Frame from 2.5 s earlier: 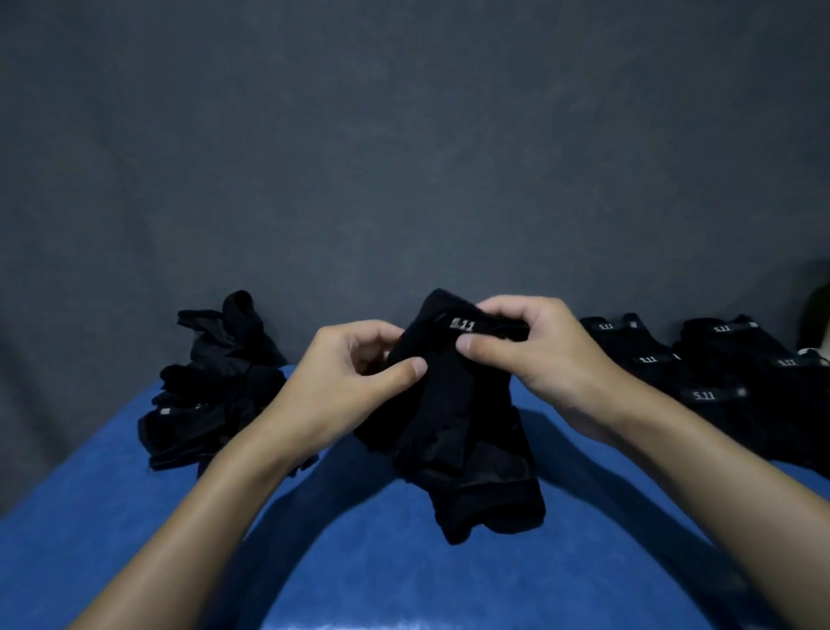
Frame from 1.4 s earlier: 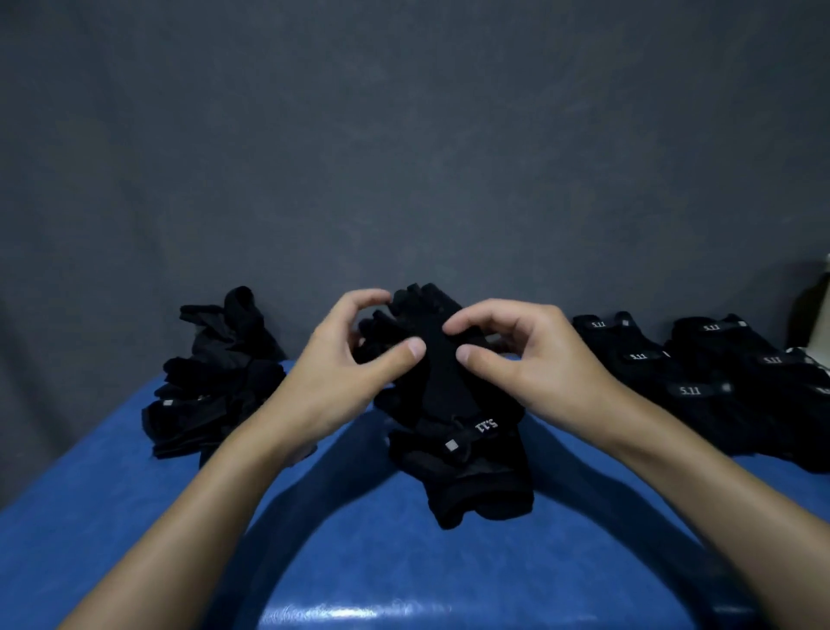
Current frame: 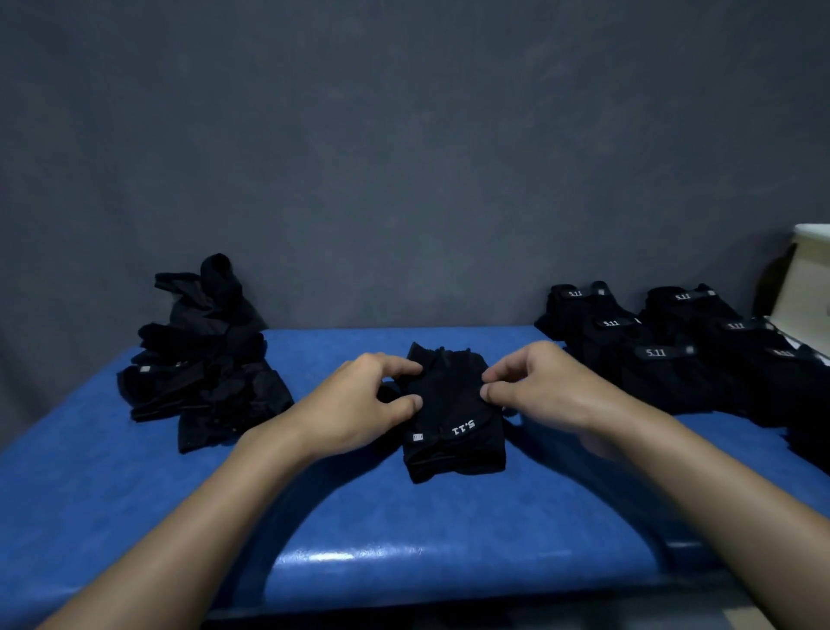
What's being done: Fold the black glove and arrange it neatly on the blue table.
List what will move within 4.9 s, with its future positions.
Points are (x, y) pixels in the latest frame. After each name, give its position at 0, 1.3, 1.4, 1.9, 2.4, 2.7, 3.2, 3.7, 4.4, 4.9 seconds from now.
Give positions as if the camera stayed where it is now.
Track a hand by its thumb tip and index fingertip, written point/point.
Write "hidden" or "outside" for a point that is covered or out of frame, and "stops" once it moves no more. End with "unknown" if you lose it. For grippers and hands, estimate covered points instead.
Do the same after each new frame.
black fingerless glove: (449, 400) (446, 407) (446, 407) (450, 399) (460, 416) (454, 399) (455, 391) (455, 390) (595, 448) (681, 442)
black fingerless glove: (458, 462) (458, 462) (458, 462) (461, 455) (458, 385) (454, 365) hidden hidden hidden hidden
left hand: (420, 396)/(424, 363) (432, 432)/(423, 374) (432, 432)/(424, 374) (435, 444)/(444, 426) (425, 433)/(438, 400) (419, 400)/(430, 378) (425, 382)/(419, 382) (428, 385)/(410, 382) (605, 499)/(568, 441) (703, 482)/(662, 436)
right hand: (479, 389)/(478, 393) (463, 426)/(466, 370) (463, 426)/(465, 371) (498, 471)/(469, 425) (494, 400)/(490, 422) (483, 398)/(473, 379) (477, 356)/(481, 384) (474, 387)/(486, 354) (648, 503)/(631, 425) (733, 483)/(719, 392)

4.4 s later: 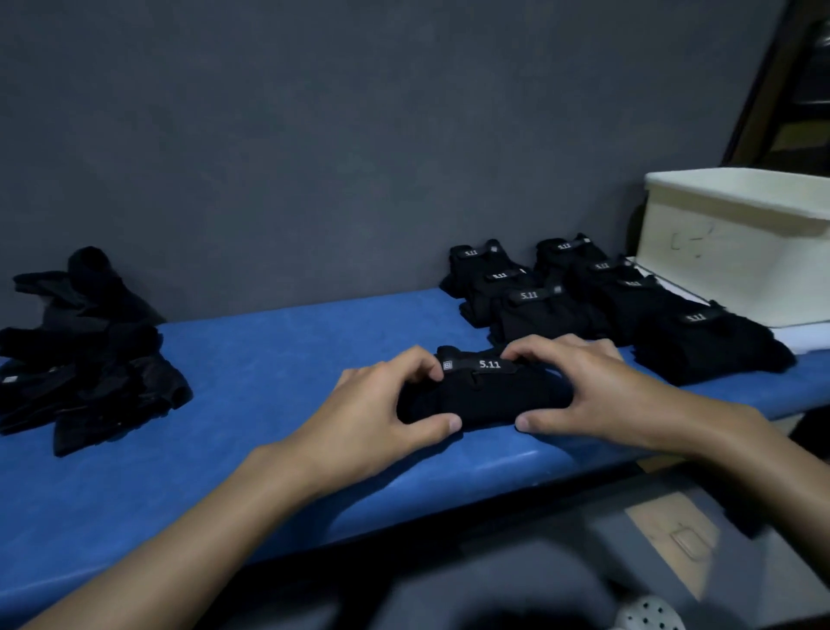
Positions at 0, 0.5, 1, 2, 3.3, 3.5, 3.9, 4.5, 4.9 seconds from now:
black fingerless glove: (482, 387) (565, 368) (567, 357) (560, 355) stops
black fingerless glove: (123, 403) (123, 403) (123, 403) (123, 403) (243, 333) (256, 333) (259, 339) (309, 360) (304, 356)
left hand: (465, 421)/(441, 380) (552, 395)/(522, 364) (564, 384)/(532, 357) (306, 325)/(295, 317) (172, 337)/(159, 318) (232, 303)/(232, 255) (255, 289)/(251, 301) (295, 383)/(314, 360) (292, 393)/(323, 362)
right hand: (511, 421)/(497, 358) (578, 392)/(569, 320) (583, 376)/(575, 307) (360, 330)/(355, 292) (268, 291)/(241, 269) (275, 283)/(244, 254) (295, 311)/(304, 276) (339, 358)/(351, 325) (350, 349)/(356, 320)

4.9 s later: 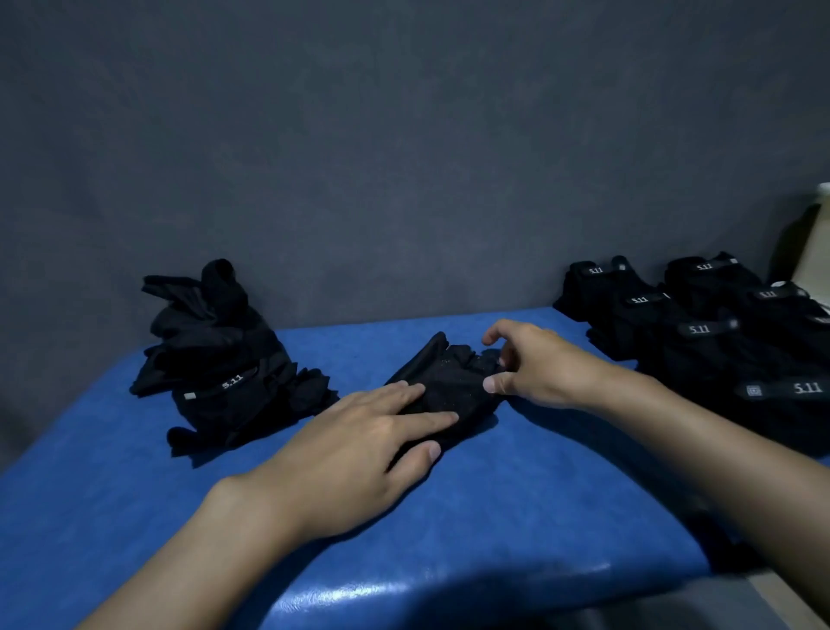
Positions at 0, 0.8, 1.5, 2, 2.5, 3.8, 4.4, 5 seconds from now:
black fingerless glove: (449, 387) (416, 405) (438, 449) (438, 449) (438, 449) (500, 395) (503, 395) (466, 449)
black fingerless glove: (244, 400) (288, 390) (289, 363) (338, 392) (368, 362) (447, 389) stops
left hand: (444, 433)/(467, 395) (309, 380)/(288, 341) (289, 303)/(272, 277) (315, 294)/(297, 264) (337, 298)/(303, 270) (468, 434)/(464, 381) (457, 449)/(477, 388) (422, 441)/(432, 396)
right hand: (478, 376)/(480, 342) (422, 383)/(405, 369) (338, 343)/(378, 296) (366, 331)/(356, 328) (422, 326)/(430, 307) (496, 384)/(498, 374) (513, 377)/(502, 366) (474, 418)/(475, 417)

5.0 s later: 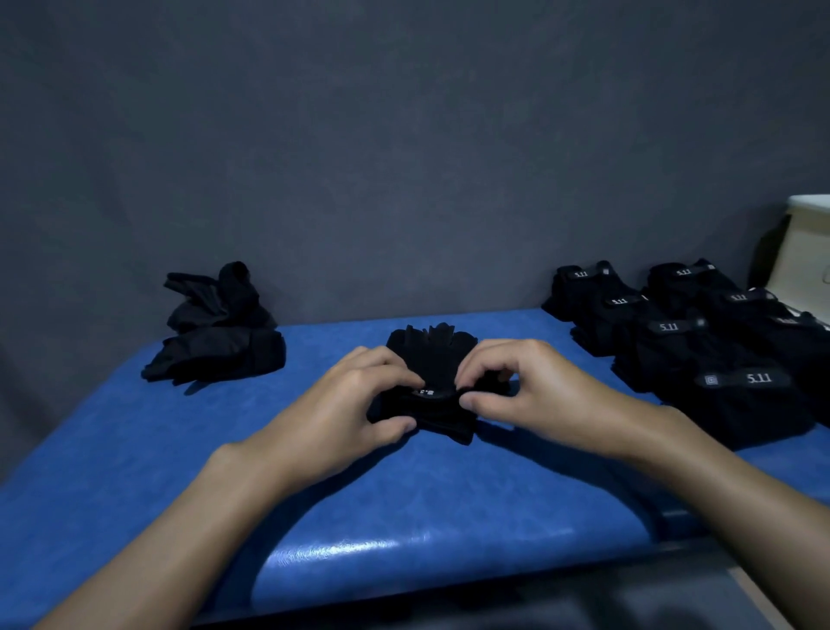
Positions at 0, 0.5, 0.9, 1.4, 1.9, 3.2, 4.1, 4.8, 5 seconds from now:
black fingerless glove: (451, 427) (447, 430) (447, 430) (447, 430) (446, 363) hidden hidden hidden hidden
black fingerless glove: (432, 370) (436, 375) (429, 374) (437, 370) (445, 390) (434, 364) (495, 306) stops
black fingerless glove: (215, 355) (215, 355) (215, 355) (215, 355) (215, 355) (215, 355) (215, 355) (215, 355) (241, 354)
left hand: (414, 423)/(423, 383) (419, 361)/(425, 342) (412, 393)/(408, 350) (411, 383)/(425, 360) (411, 398)/(423, 375) (419, 377)/(410, 346) (480, 315)/(469, 294) (279, 307)/(281, 305) (218, 346)/(214, 332)
right hand: (459, 401)/(460, 399) (448, 375)/(446, 347) (444, 401)/(449, 351) (460, 440)/(441, 400) (477, 355)/(460, 360) (451, 379)/(451, 337) (498, 332)/(514, 313) (317, 349)/(319, 333) (260, 367)/(265, 337)

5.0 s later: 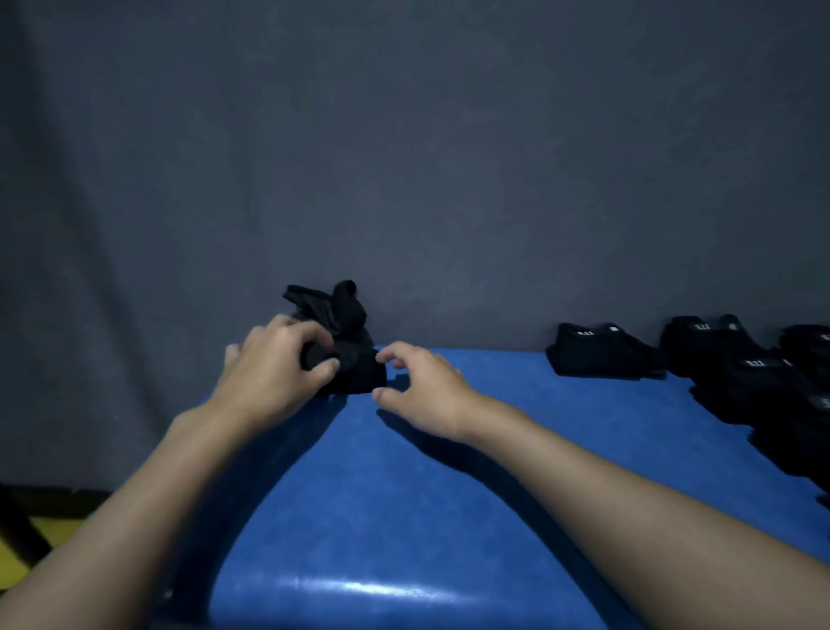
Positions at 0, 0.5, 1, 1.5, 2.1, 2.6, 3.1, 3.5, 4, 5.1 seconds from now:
black fingerless glove: (345, 369) (358, 375) (441, 387) (508, 387) (526, 407) (524, 444) (519, 435) (513, 432) (509, 427) (519, 452)
left hand: (336, 361)/(333, 347) (335, 367)/(345, 360) (439, 349)/(439, 321) (502, 327)/(496, 303) (444, 367)/(480, 345) (519, 427)/(504, 415) (499, 419)/(501, 402) (494, 408)/(506, 399) (496, 408)/(498, 393) (507, 450)/(491, 397)
right hand: (374, 387)/(376, 357) (413, 376)/(409, 384) (481, 357)/(487, 364) (552, 376)/(551, 360) (577, 444)/(545, 413) (554, 461)/(554, 410) (579, 468)/(563, 466) (539, 496)/(535, 469) (514, 481)/(519, 490) (543, 475)/(530, 411)

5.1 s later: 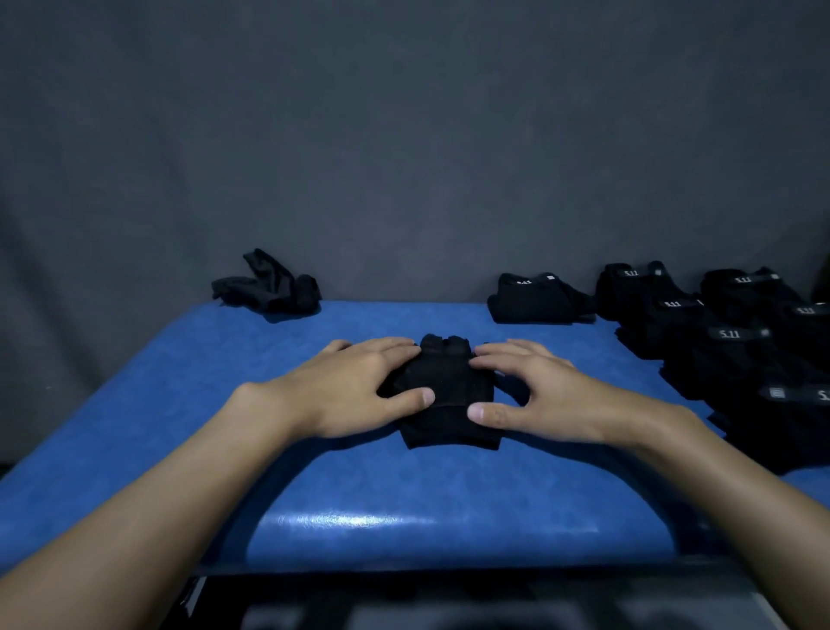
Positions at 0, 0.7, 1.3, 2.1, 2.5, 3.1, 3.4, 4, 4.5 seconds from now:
black fingerless glove: (447, 392) (448, 420) stops
black fingerless glove: (268, 287) (270, 288) (312, 277) (433, 294) (441, 299) (440, 355) (444, 368) stops
left hand: (432, 390)/(425, 344) (267, 310)/(276, 301) (327, 258)/(322, 237) (397, 279)/(400, 244) (407, 283)/(400, 220) (423, 327)/(418, 284) (430, 358)/(431, 336) (435, 351)/(450, 340) (428, 395)/(444, 352)
right hand: (463, 410)/(462, 355) (326, 326)/(325, 317) (333, 267)/(347, 274) (450, 252)/(452, 244) (468, 262)/(506, 251) (449, 344)/(460, 312) (448, 355)/(452, 331) (479, 412)/(478, 392) (480, 396)/(475, 393)

